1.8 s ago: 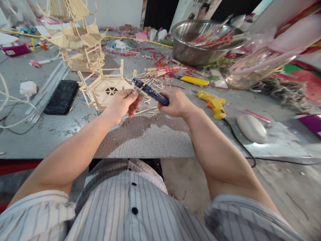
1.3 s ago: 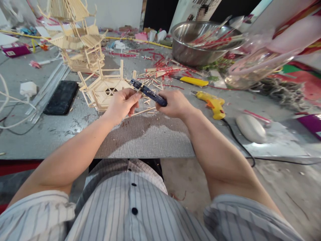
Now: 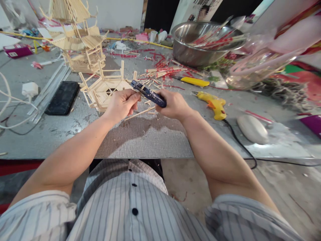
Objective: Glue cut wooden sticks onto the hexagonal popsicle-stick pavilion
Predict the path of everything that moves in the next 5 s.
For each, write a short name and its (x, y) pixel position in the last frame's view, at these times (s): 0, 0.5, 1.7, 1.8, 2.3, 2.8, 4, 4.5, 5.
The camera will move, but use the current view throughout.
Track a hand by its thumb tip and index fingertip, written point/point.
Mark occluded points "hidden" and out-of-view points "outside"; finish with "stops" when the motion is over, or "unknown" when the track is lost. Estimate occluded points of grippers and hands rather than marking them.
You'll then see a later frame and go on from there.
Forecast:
dark blue cutting pliers: (149, 94) (147, 94) (161, 78) (162, 77) (162, 76) (171, 71) (168, 72) stops
long thin wooden stick: (141, 112) (141, 112) (141, 112) (141, 112) (149, 109) (154, 116) stops
short wooden stick: (142, 89) (139, 87) (146, 102) (141, 108) hidden hidden hidden hidden hidden
left hand: (139, 94)/(138, 104) (137, 93)/(134, 104) (142, 107)/(142, 113) (140, 109)/(140, 113) (132, 111)/(136, 107) (134, 115)/(136, 118) (157, 122)/(155, 124) (152, 119)/(151, 118) (153, 120)/(148, 122)
right hand: (157, 108)/(152, 100) (154, 107)/(155, 105) (159, 96)/(161, 92) (160, 95)/(162, 91) (161, 93)/(166, 92) (166, 90)/(167, 91) (163, 91)/(166, 90) stops

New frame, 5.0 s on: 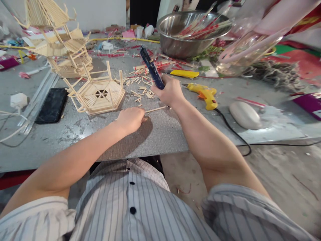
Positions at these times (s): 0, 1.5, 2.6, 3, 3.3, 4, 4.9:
dark blue cutting pliers: (152, 69) (150, 75) (151, 71) (154, 68) (157, 63) (159, 60) (158, 60)
left hand: (144, 119)/(141, 121) (131, 112)/(130, 112) (136, 108)/(136, 109) (137, 107)/(135, 109) (141, 106)/(137, 110) (137, 93)/(141, 92) (144, 96)/(147, 96)
right hand: (151, 88)/(154, 86) (150, 91)/(153, 89) (150, 89)/(154, 86) (152, 88)/(155, 85) (154, 84)/(158, 84) stops

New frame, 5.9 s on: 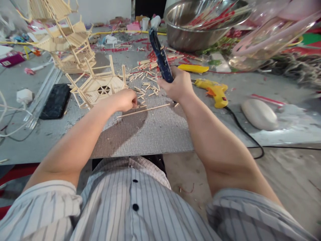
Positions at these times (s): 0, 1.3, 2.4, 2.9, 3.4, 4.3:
dark blue cutting pliers: (162, 58) (159, 61) (143, 60) (140, 69) stops
left hand: (133, 107)/(132, 108) (122, 107)/(127, 109) (126, 110)/(126, 111) (126, 108)/(127, 111) (125, 107)/(126, 108) (126, 109)/(130, 108)
right hand: (157, 80)/(160, 80) (156, 81)/(159, 81) (144, 72)/(160, 62) (139, 76)/(155, 70) (172, 62)/(179, 56) unknown

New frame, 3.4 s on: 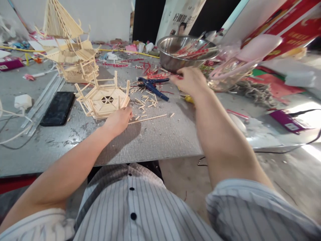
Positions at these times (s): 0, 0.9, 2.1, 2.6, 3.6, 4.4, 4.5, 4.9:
yellow hot glue gun: (189, 99) hidden (165, 102) (154, 104) (164, 98) (159, 102) (162, 99) (166, 102)
short cut wooden stick piece: hidden (134, 114) (131, 108) (142, 113) (143, 117) (144, 116) (143, 114) (130, 103)
left hand: (129, 115)/(130, 117) (130, 117)/(134, 117) (127, 110)/(128, 114) (140, 114)/(139, 121) (142, 119)/(135, 127) (142, 119)/(141, 124) (139, 117)/(139, 122) (127, 108)/(128, 112)

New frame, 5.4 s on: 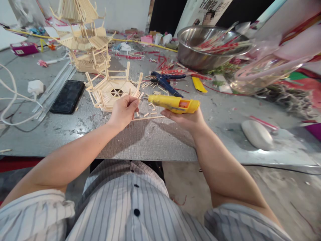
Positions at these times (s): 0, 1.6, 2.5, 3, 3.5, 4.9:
yellow hot glue gun: (175, 103) hidden (186, 95) (226, 92) (212, 106) (212, 108)

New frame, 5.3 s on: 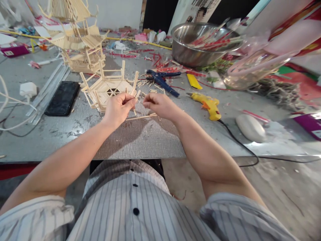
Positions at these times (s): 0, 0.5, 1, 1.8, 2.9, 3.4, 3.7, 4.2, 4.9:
short cut wooden stick piece: (137, 94) (138, 94) (139, 95) (138, 97) (143, 101) (142, 101) (141, 102) (141, 102) (145, 94)
left hand: (135, 101)/(134, 104) (136, 100)/(136, 104) (138, 101)/(136, 105) (139, 102)/(136, 109) (141, 105)/(139, 110) (145, 108)/(141, 104) (144, 105)/(140, 108) (142, 104)/(138, 110) (135, 114)/(133, 115)
right hand: (143, 106)/(144, 107) (138, 95)/(144, 99) (137, 95)/(143, 100) (137, 96)/(143, 101) (146, 93)/(144, 99) (142, 91)/(144, 98) (141, 92)/(143, 100) (140, 94)/(143, 100) (144, 97)/(148, 98)

